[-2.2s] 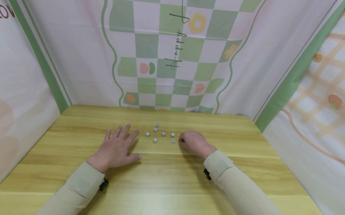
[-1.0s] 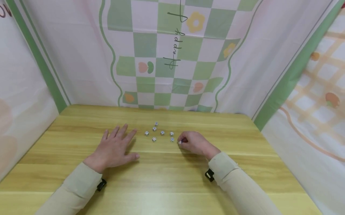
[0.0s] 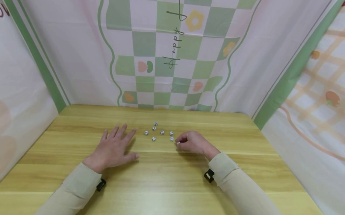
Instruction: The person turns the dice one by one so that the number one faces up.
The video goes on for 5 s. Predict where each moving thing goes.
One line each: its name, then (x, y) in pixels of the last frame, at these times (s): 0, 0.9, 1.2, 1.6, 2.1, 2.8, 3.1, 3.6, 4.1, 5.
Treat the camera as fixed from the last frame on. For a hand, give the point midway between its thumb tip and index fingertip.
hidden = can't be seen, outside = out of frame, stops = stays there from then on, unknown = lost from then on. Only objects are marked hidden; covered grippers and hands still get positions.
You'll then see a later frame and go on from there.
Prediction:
small white die: (178, 143) (179, 143) (180, 143) (179, 143) (181, 142) (187, 143) (191, 144) (194, 148) stops
right hand: (184, 144) (184, 145) (184, 146) (184, 144) (186, 144) (193, 144) (197, 146) (200, 150) stops

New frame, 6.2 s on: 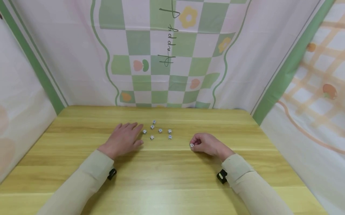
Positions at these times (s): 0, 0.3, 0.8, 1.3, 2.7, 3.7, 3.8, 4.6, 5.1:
small white die: (144, 132) (144, 132) (144, 132) (145, 132) (143, 135) (141, 137) stops
left hand: (150, 133) (151, 132) (153, 134) (152, 135) (150, 136) (150, 138) stops

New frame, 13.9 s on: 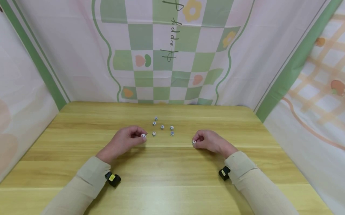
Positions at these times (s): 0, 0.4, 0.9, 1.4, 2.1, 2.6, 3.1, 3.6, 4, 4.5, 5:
small white die: (143, 136) (143, 136) (143, 136) (139, 137) (132, 139) (129, 140) stops
left hand: (153, 137) (154, 137) (153, 138) (150, 138) (142, 140) (139, 142) stops

